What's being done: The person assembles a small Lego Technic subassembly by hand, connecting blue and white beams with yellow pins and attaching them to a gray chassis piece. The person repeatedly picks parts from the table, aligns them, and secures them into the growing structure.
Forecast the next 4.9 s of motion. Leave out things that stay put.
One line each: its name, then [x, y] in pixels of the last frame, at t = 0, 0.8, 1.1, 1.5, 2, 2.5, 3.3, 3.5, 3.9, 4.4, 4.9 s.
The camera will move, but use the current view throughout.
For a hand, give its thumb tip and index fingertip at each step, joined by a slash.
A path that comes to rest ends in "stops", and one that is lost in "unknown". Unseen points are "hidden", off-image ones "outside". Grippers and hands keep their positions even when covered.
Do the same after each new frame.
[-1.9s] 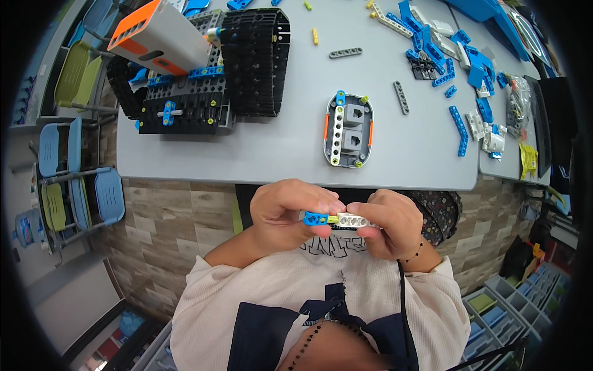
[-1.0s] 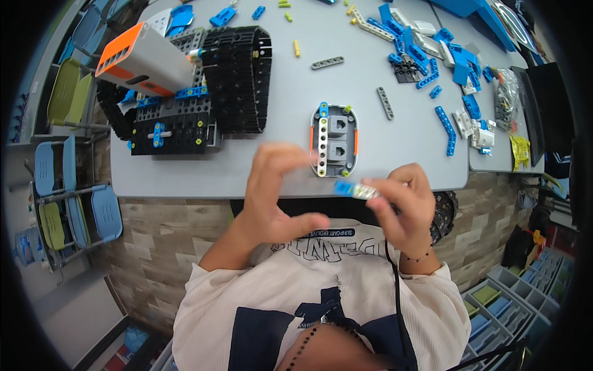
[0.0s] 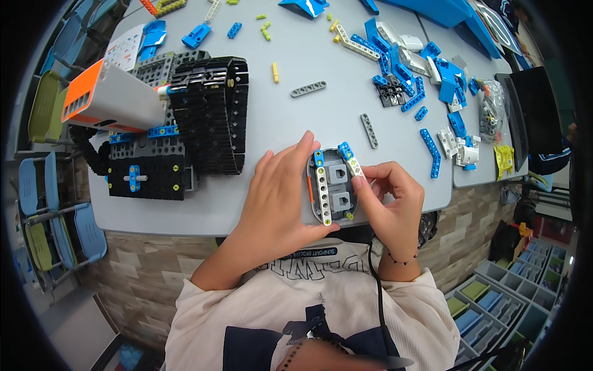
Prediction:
white beam with blue end connector: [356, 171] [351, 184] [352, 183] [354, 183] [351, 179] [352, 183] [349, 182] [348, 180] [349, 182] [348, 184] [345, 185]
right hand: [354, 179]/[361, 172] [347, 188]/[352, 173] [346, 183]/[351, 172] [349, 183]/[352, 174] [345, 186]/[350, 171] [351, 181]/[348, 161] [347, 185]/[345, 147] [344, 184]/[343, 146] [344, 184]/[343, 145] [347, 190]/[342, 147] [346, 192]/[336, 151]

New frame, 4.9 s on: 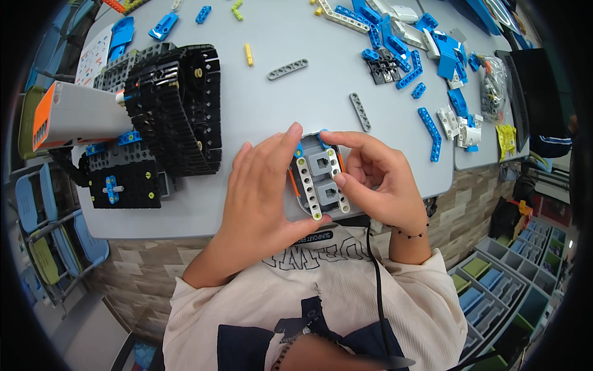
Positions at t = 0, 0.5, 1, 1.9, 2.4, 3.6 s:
white beam with blue end connector: [336, 173] [331, 168] [328, 180] [344, 198] [325, 179] [324, 177]
gray, white and orange sensor module: [321, 176] [315, 171] [312, 186] [333, 222] [327, 194] [324, 189]
short lime green pin: [345, 209] [341, 202] [338, 218] hidden hidden [367, 175]
left hand: [319, 219]/[298, 126] [320, 213]/[288, 120] [320, 235]/[269, 123] [307, 249]/[298, 189] [308, 228]/[285, 178] [291, 215]/[279, 159]
right hand: [338, 181]/[325, 136] [340, 178]/[329, 137] [325, 209]/[328, 191] [360, 252]/[342, 187] [346, 206]/[348, 164] [347, 206]/[352, 163]

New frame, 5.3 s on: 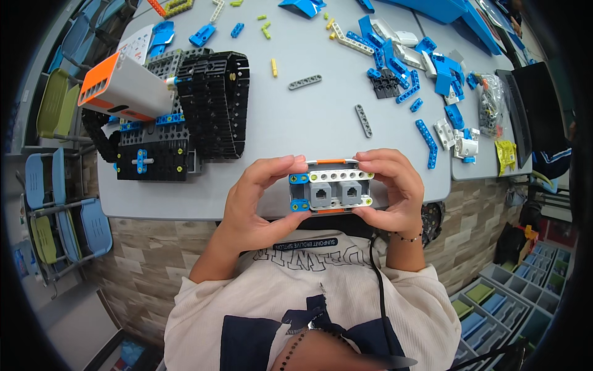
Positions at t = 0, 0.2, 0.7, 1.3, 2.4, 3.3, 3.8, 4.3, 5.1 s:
white beam with blue end connector: [332, 176] [331, 172] [323, 169] [366, 192] hidden [353, 153] [318, 158] [320, 172] [330, 170]
gray, white and orange sensor module: [331, 187] [330, 183] [320, 183] [343, 190] [407, 159] [343, 178] [310, 176] [317, 185] [328, 184]
short lime green pin: [371, 175] [370, 171] [354, 165] hidden hidden hidden hidden [361, 169] [373, 162]
right hand: [352, 206]/[359, 163] [351, 202]/[359, 159] [346, 198]/[347, 156] [339, 190]/[340, 156] [425, 178]/[415, 136] [349, 198]/[352, 157] [349, 207]/[358, 163] [348, 202]/[364, 183] [360, 196]/[371, 185]

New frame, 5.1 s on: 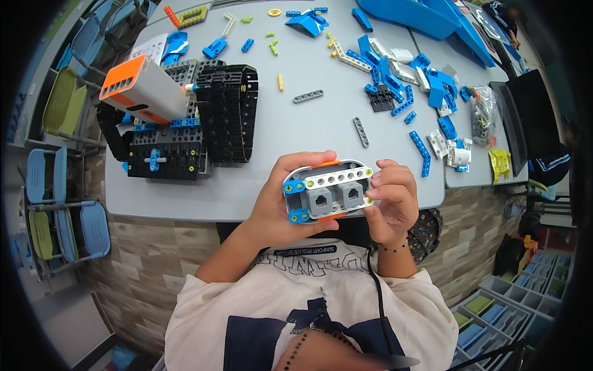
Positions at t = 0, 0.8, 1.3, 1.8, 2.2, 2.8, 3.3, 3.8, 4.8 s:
white beam with blue end connector: [329, 179] [330, 169] [321, 159] [320, 164] [319, 166] [319, 169] [321, 160] [324, 159] [325, 128]
gray, white and orange sensor module: [327, 192] [330, 182] [322, 174] [323, 175] [321, 177] [322, 179] [323, 176] [322, 178] [330, 171]
short lime green pin: [369, 172] [366, 162] [346, 152] hidden hidden hidden hidden hidden hidden
left hand: [339, 234]/[322, 160] [332, 214]/[319, 151] [320, 200]/[303, 149] [293, 180]/[298, 162] [295, 184]/[291, 169] [296, 183]/[292, 169] [296, 179]/[292, 163] [297, 174]/[291, 163] [296, 181]/[301, 168]
right hand: [357, 204]/[368, 193] [360, 194]/[366, 181] [354, 179]/[356, 169] [359, 168]/[351, 151] [348, 167]/[344, 153] [347, 170]/[343, 154] [346, 156]/[342, 144] [349, 154]/[344, 144] [349, 134]/[348, 127]

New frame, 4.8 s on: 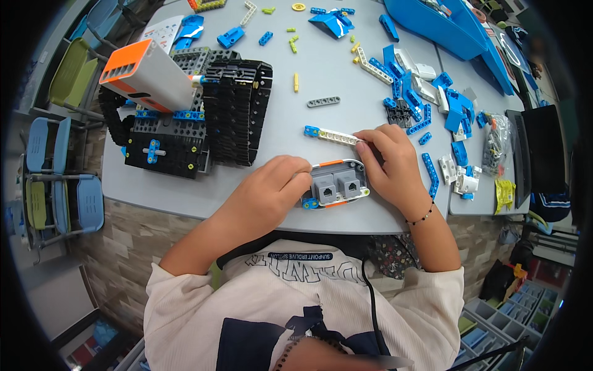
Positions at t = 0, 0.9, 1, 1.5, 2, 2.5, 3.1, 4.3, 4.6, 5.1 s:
white beam with blue end connector: [336, 136] [346, 123] [333, 144] [319, 154] [310, 153] [303, 156] [304, 156] [362, 138] [408, 109] [385, 108]
gray, white and orange sensor module: [335, 184] [344, 181] [344, 182] [335, 188] [333, 193] [328, 200] [327, 199] [355, 192] stops
short lime green pin: hidden hidden hidden hidden hidden hidden hidden hidden [331, 149] [319, 133]
left hand: [300, 189]/[306, 176] [313, 179]/[314, 171] [315, 181]/[315, 173] [316, 182]/[311, 179] [322, 191]/[313, 188] [315, 197]/[310, 191] [320, 193]/[320, 187] [350, 177]/[337, 174] [320, 162]/[311, 162] [300, 127]/[305, 107]
right hand: [360, 146]/[360, 139] [371, 141]/[372, 133] [357, 156]/[357, 146] [342, 166]/[342, 155] [338, 171]/[339, 164] [333, 175]/[331, 169] [332, 174]/[331, 167] [358, 176]/[353, 162] [396, 141]/[394, 130] [383, 139]/[379, 130]

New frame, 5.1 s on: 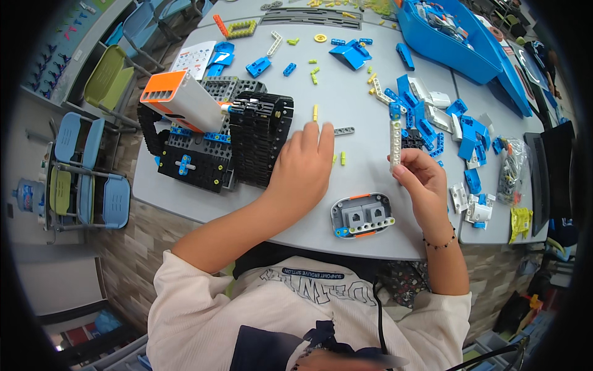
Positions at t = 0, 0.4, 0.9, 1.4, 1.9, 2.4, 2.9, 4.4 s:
white beam with blue end connector: [396, 137] [382, 138] [381, 158] [382, 170] [382, 180] [375, 194] [378, 206] [364, 194]
long yellow pin: [315, 112] [325, 129] [340, 157] [340, 164] [342, 176] [341, 187] [340, 198] hidden
left hand: [318, 154]/[323, 136] [306, 135]/[311, 128] [332, 161]/[341, 149] [334, 175]/[342, 152] [339, 185]/[355, 154] [338, 196]/[353, 186] [335, 205]/[345, 183] [325, 195]/[332, 188]
right hand: [393, 168]/[391, 159] [387, 170]/[384, 158] [399, 173]/[399, 163] [410, 179]/[392, 167] [409, 185]/[392, 174] [403, 197]/[393, 181] [407, 206]/[397, 189] [389, 198]/[379, 189]

